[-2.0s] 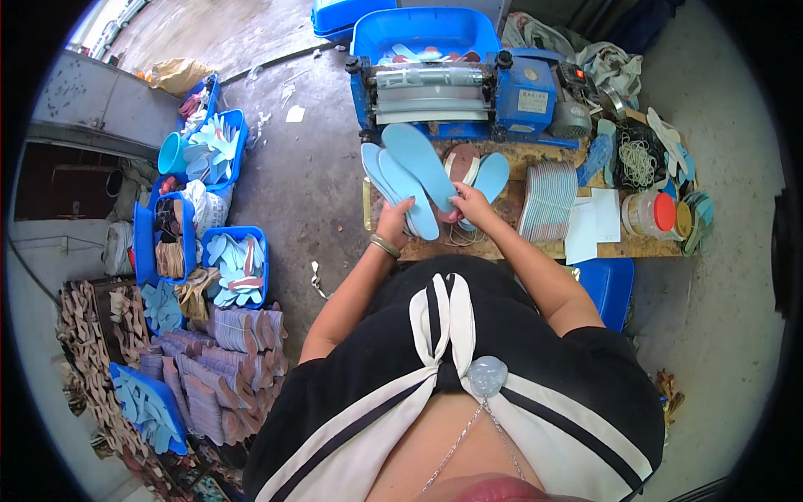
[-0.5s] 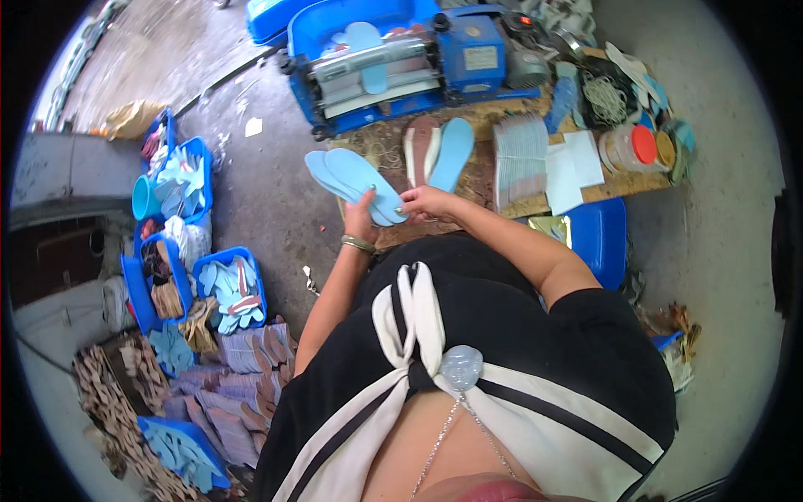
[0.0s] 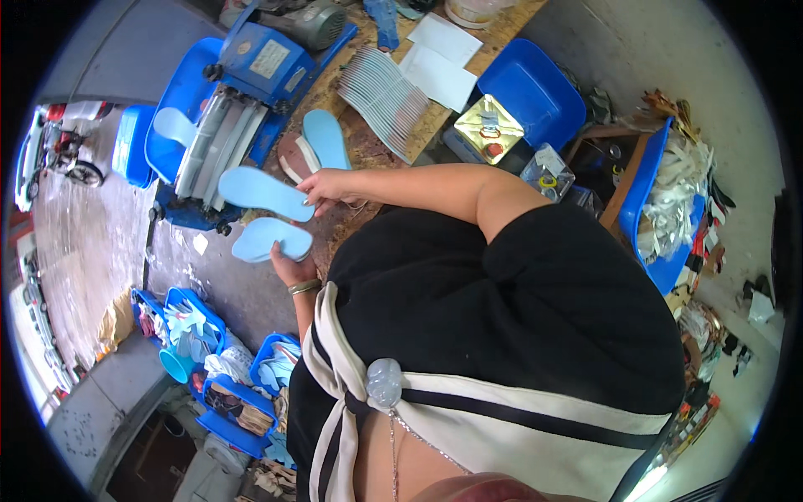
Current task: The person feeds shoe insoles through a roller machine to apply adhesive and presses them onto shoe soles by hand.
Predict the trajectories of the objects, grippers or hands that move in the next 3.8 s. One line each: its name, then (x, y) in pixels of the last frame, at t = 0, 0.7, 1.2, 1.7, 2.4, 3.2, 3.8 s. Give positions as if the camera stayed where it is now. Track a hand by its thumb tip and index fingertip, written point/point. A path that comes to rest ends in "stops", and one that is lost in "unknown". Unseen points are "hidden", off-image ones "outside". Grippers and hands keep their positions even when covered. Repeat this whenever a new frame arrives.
bunch of light blue insoles: (271, 241) (280, 259) (312, 302) (307, 284) (297, 248) (294, 251) (291, 258)
light blue insole: (266, 193) (258, 169) (248, 164) (228, 151) (228, 151) hidden hidden
light blue insole: hidden hidden hidden hidden (274, 186) (258, 172) (229, 153)
left hand: (275, 242)/(281, 226) (297, 255)/(286, 254) (323, 295)/(318, 300) (318, 278)/(313, 276) (300, 238)/(303, 230) (312, 246)/(304, 243) (308, 253)/(299, 252)
right hand: (307, 206)/(292, 200) (298, 176)/(287, 176) (282, 173)/(272, 173) (277, 165)/(273, 165) (320, 186)/(312, 185) (295, 176)/(287, 177) (253, 155)/(249, 156)

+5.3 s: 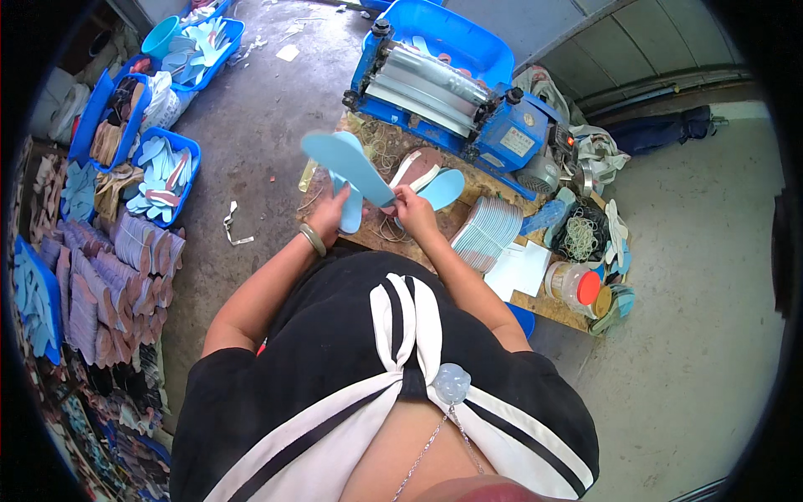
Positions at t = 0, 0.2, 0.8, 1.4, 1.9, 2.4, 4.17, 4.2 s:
bunch of light blue insoles: (348, 195) (343, 174) (329, 181) (338, 178) (334, 179) (309, 159) (251, 187) (251, 187)
light blue insole: (348, 166) (376, 144) (422, 108) (423, 98) (423, 98) hidden hidden hidden
light blue insole: hidden hidden hidden hidden (338, 178) (334, 147) (252, 170) (252, 170)
left hand: (348, 186)/(351, 184) (345, 180)/(353, 180) (325, 194)/(337, 186) (340, 200)/(335, 180) (338, 200)/(334, 182) (321, 178)/(320, 164) (279, 211)/(271, 198) (279, 211)/(271, 198)
right hand: (399, 200)/(396, 193) (397, 196)/(392, 190) (409, 148)/(406, 143) (414, 139)/(417, 135) (371, 187)/(367, 187) (352, 184)/(348, 178) (397, 32)/(398, 30) (397, 32)/(397, 30)

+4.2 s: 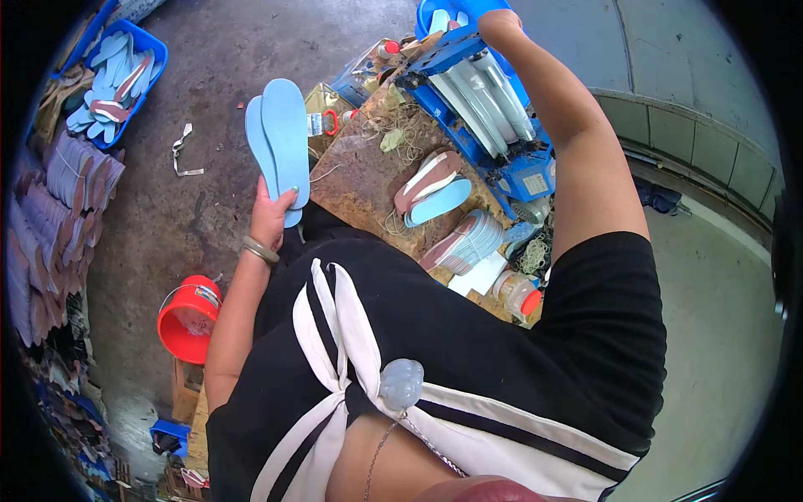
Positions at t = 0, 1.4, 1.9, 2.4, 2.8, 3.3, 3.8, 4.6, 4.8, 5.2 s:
bunch of light blue insoles: (267, 153) (445, 181) (463, 189) (480, 165) (484, 166) (488, 148) (552, 99) (552, 99) (552, 99) hidden
light blue insole: (287, 142) (483, 128) (518, 106) (518, 106) hidden hidden hidden hidden hidden hidden
light blue insole: (439, 202) (439, 202) (439, 202) (441, 200) (468, 221) (494, 246) (528, 246) (573, 246) (585, 249) (595, 257)
bunch of blue and brown insoles: (425, 179) (425, 179) (425, 179) (425, 179) (425, 179) (425, 179) (425, 179) (370, 139) (344, 151) (323, 160)
left hand: (295, 190)/(281, 166) (394, 169)/(401, 163) (408, 176)/(412, 170) (434, 153)/(436, 148) (436, 155)/(439, 150) (454, 140)/(455, 138) (459, 168)/(444, 155) (399, 170)/(390, 152) (372, 177)/(365, 169) (347, 167)/(348, 181)
right hand: (494, 35)/(494, 31) (455, 152)/(452, 142) (422, 211)/(417, 210) (407, 200)/(409, 203) (432, 224)/(430, 222) (444, 249)/(442, 241) (455, 236)/(457, 230) (437, 179)/(434, 167) (448, 166)/(443, 153) (448, 154)/(442, 143)

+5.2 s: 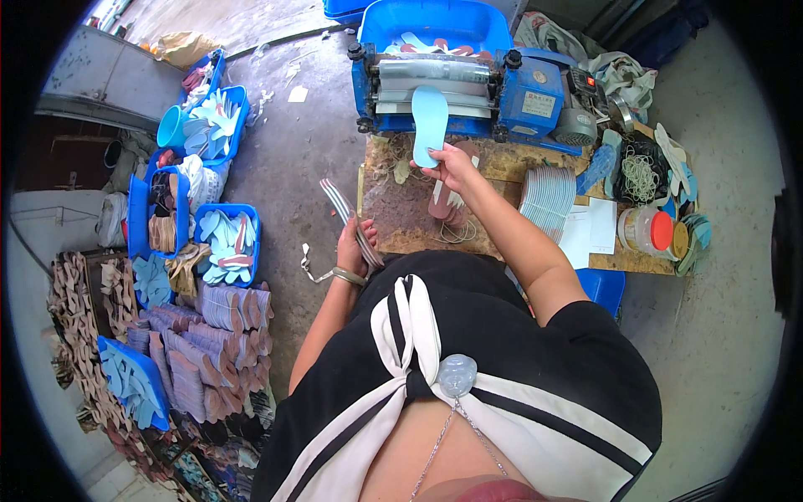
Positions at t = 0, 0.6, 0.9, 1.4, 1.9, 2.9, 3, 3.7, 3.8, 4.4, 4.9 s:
light blue insole: (429, 125) (437, 95) (437, 95) (437, 95) hidden hidden hidden hidden hidden hidden hidden
bunch of blue and brown insoles: (350, 221) (350, 211) (360, 197) (354, 198) (352, 218) (355, 219) (355, 219) (354, 217) (353, 217) (353, 197) (354, 212)
light blue insole: hidden hidden hidden (383, 196) (422, 149) (419, 138) (418, 138) (421, 88) (421, 88) (421, 88) hidden
light blue insole: hidden hidden hidden hidden hidden hidden hidden hidden hidden (369, 198) (409, 150)
left hand: (351, 216)/(369, 224) (357, 211)/(363, 212) (372, 198)/(369, 197) (367, 201)/(372, 195) (355, 213)/(362, 215) (358, 215)/(366, 218) (358, 215)/(366, 218) (359, 213)/(364, 215) (359, 211)/(363, 213) (367, 202)/(367, 199) (365, 212)/(363, 209)
right hand: (431, 151)/(423, 146) (430, 143)/(428, 139) (393, 229)/(386, 219) (405, 224)/(395, 212) (432, 176)/(425, 170) (429, 165)/(423, 160) (428, 165)/(422, 159) (420, 154)/(419, 149) (408, 186)/(405, 182) (397, 244)/(384, 230) (421, 192)/(414, 183)

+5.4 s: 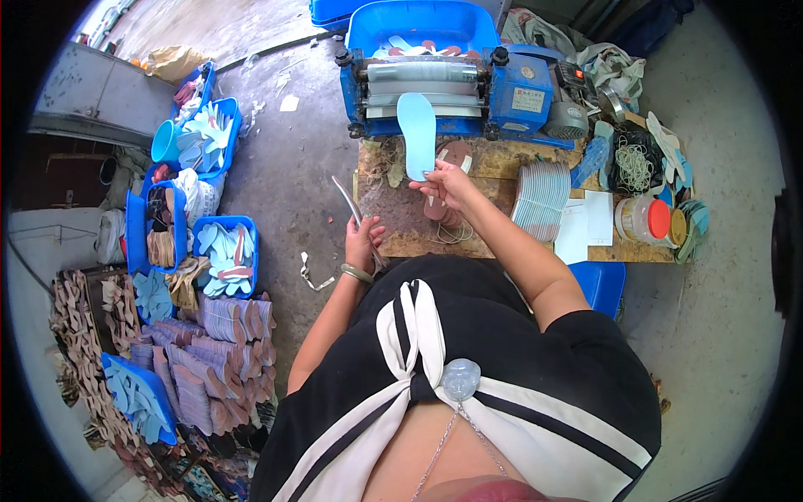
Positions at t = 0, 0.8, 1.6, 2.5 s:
bunch of blue and brown insoles: (356, 216) (373, 215) (436, 178) (438, 133)
light blue insole: (418, 136) (422, 96) (422, 96) hidden
left hand: (366, 216)/(365, 215) (371, 220)/(363, 210) (422, 208)/(426, 204) (442, 159)/(448, 156)
right hand: (426, 173)/(418, 164) (426, 197)/(422, 194) (442, 216)/(437, 204) (442, 326)/(446, 318)

